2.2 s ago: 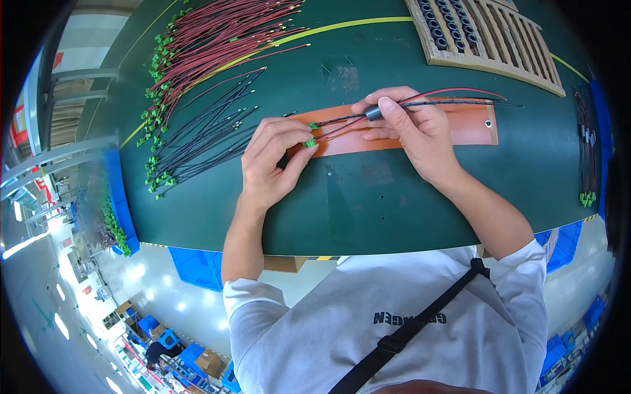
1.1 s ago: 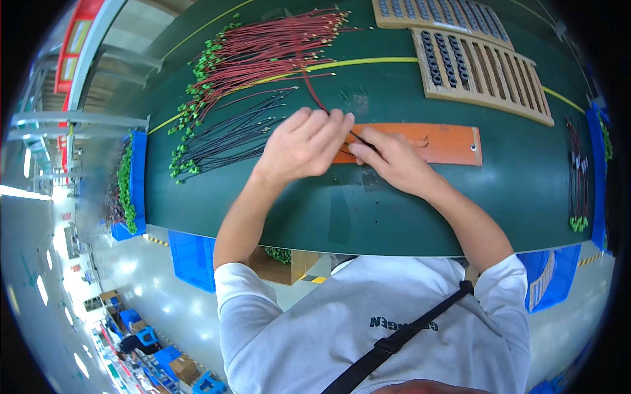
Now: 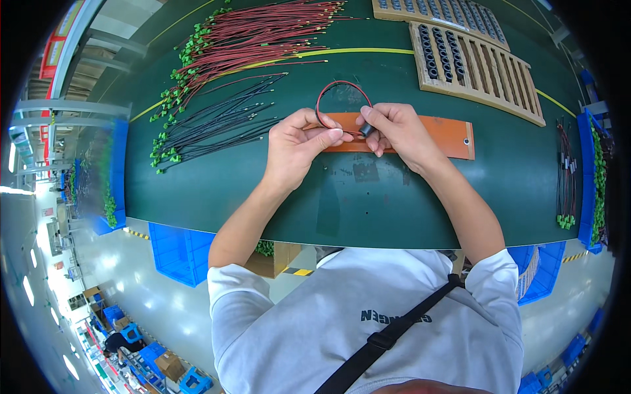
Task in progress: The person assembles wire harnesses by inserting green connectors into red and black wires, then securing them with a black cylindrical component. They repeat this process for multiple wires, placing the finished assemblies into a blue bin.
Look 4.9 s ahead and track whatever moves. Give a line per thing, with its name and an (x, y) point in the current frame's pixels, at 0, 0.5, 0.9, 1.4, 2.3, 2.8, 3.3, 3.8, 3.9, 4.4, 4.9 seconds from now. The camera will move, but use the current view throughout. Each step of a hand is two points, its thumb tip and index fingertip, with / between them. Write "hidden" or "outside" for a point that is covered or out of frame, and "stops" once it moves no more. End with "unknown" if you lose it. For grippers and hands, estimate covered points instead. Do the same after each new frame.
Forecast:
red and black wire pair with green connectors: (341, 83) (353, 93) (356, 94) (352, 92) (368, 134) (380, 132) (384, 129) (412, 133) (411, 132) (411, 134) (404, 138)
left hand: (338, 133)/(333, 126) (346, 149)/(345, 149) (354, 139)/(358, 138) (352, 137)/(351, 130) (370, 137)/(366, 125) (369, 140)/(363, 127) (402, 122)/(400, 128) (401, 132)/(400, 136) (401, 131)/(399, 135) (404, 133)/(402, 135) (402, 124)/(406, 126)
right hand: (363, 108)/(360, 126) (365, 106)/(360, 124) (361, 112)/(358, 123) (362, 116)/(361, 113) (419, 127)/(424, 124) (438, 122)/(437, 122) (450, 125)/(448, 122) (439, 126)/(436, 125) (440, 125)/(436, 124) (432, 128)/(428, 132) (431, 129)/(431, 136)

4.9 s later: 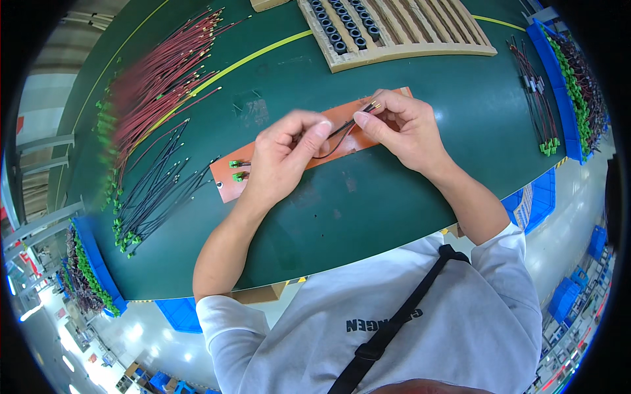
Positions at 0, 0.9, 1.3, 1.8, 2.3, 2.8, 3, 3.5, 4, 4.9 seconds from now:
red and black wire pair with green connectors: (329, 141) (310, 142) (296, 153) (298, 150) (303, 140) (323, 133) (323, 136) (321, 134) (322, 137) (384, 114)
black cylindrical ferrite core: hidden (301, 145) (295, 150) (295, 149) (316, 137) (336, 132) stops
left hand: (321, 127)/(328, 125) (326, 144)/(311, 118) (279, 165)/(271, 145) (289, 161)/(278, 150) (309, 143)/(293, 127) (331, 142)/(325, 125) (329, 141)/(324, 128) (332, 140)/(319, 118) (333, 142)/(331, 123) (375, 117)/(370, 119)
right hand: (357, 117)/(362, 124) (360, 121)/(365, 118) (363, 122)/(373, 121) (361, 122)/(372, 123) (362, 126)/(372, 127) (374, 120)/(381, 120) (374, 120)/(381, 120) (379, 115)/(391, 118) (389, 113)/(401, 119) (394, 111)/(407, 118)

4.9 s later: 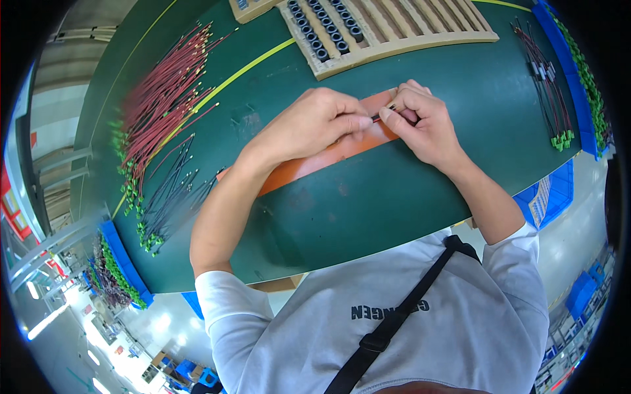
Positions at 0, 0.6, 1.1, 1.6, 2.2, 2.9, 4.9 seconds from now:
red and black wire pair with green connectors: (375, 118) (318, 146) (315, 149) (332, 135) (341, 153) (325, 143) (541, 58)
black cylindrical ferrite core: (325, 142) (324, 143) (322, 146) (324, 138) (335, 158) (320, 145) (553, 74)
left hand: (364, 123)/(362, 123) (375, 120)/(368, 129) (371, 121)/(365, 131) (336, 138)/(328, 116) (333, 165)/(335, 143) (327, 157)/(330, 135) (360, 187)/(368, 178)
right hand: (384, 114)/(400, 120) (379, 105)/(398, 114) (378, 106)/(395, 115) (381, 97)/(398, 105) (373, 86)/(395, 105) (378, 110)/(396, 114) (521, 63)/(535, 69)

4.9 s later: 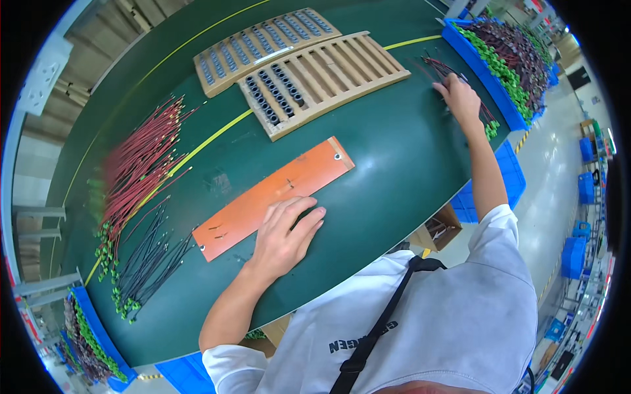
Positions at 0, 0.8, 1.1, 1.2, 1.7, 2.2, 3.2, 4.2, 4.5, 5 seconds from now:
red and black wire pair with green connectors: hidden hidden hidden (132, 216) (131, 229) (94, 252) (250, 199) (270, 184) (266, 206) (261, 209)
black cylindrical ferrite core: (299, 99) (299, 99) (299, 99) (299, 99) (299, 99) (299, 99) (303, 120) (291, 148) (279, 185) (310, 121)
left hand: (318, 223)/(322, 211) (180, 207)/(182, 195) (142, 213)/(142, 204) (128, 235)/(127, 225) (142, 242)/(139, 240) (86, 258)/(83, 255) (244, 205)/(243, 197) (267, 191)/(275, 186) (275, 194)/(264, 168) (257, 225)/(266, 225)
right hand: (433, 84)/(446, 84) (303, 88)/(313, 86) (303, 84)/(311, 84) (302, 86)/(311, 85) (300, 87)/(308, 87) (299, 87)/(309, 86) (316, 105)/(293, 114) (304, 142)/(291, 135) (287, 170)/(269, 170) (319, 110)/(295, 108)

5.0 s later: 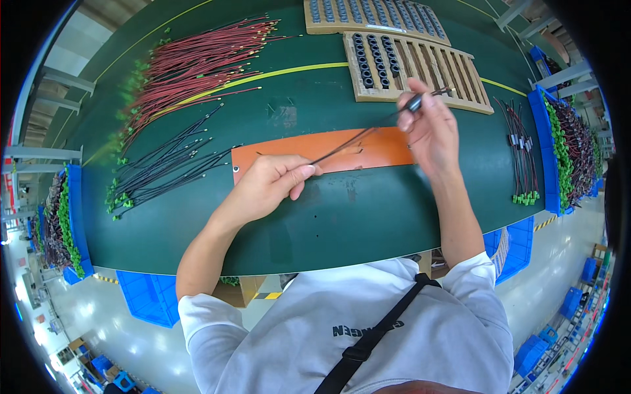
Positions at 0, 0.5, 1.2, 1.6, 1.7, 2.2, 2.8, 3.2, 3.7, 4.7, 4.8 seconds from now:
red and black wire pair with green connectors: (325, 157) (313, 162) (344, 146) (345, 149) (345, 147) (344, 146) (345, 147) (344, 135) (285, 147) (285, 117) (283, 119)
black cylindrical ferrite core: (414, 102) (326, 155) (322, 150) (315, 153) (317, 151) (318, 149) (316, 149) (313, 158) stops
left hand: (312, 171)/(319, 176) (288, 182)/(292, 151) (246, 167)/(253, 150) (250, 157)/(250, 137) (249, 157)/(248, 134) (243, 175)/(248, 157) (255, 173)/(253, 162) (258, 167)/(255, 156) (238, 143)/(247, 120) (281, 164)/(273, 158) (280, 165)/(272, 160)
right hand: (426, 98)/(403, 84) (335, 152)/(317, 152) (331, 140)/(313, 144) (327, 144)/(309, 148) (327, 143)/(310, 147) (327, 141)/(310, 143) (324, 143)/(310, 141) (310, 149)/(305, 149) (300, 170)/(304, 168) (304, 141)/(309, 157) (305, 140)/(308, 156)

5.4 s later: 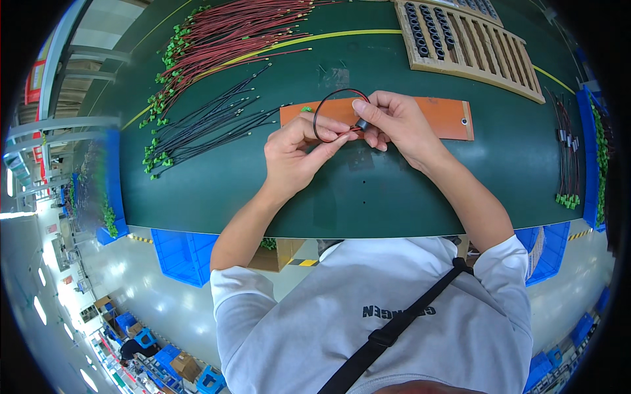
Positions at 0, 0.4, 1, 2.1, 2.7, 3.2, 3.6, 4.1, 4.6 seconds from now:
red and black wire pair with green connectors: (340, 91) (341, 90) (340, 92) (340, 96) (342, 99) (342, 94) (348, 124) (402, 117) (399, 121)
left hand: (340, 141)/(331, 140) (337, 142)/(327, 141) (341, 139)/(331, 135) (344, 145)/(334, 142) (348, 147)/(335, 139) (350, 142)/(341, 136) (363, 131)/(360, 111) (395, 115)/(400, 117) (396, 118)/(398, 124)
right hand: (356, 101)/(366, 120) (360, 104)/(360, 118) (364, 106)/(362, 118) (367, 107)/(360, 120) (370, 107)/(362, 114) (368, 115)/(359, 115) (386, 114)/(385, 107) (426, 110)/(421, 106) (415, 116)/(410, 116)

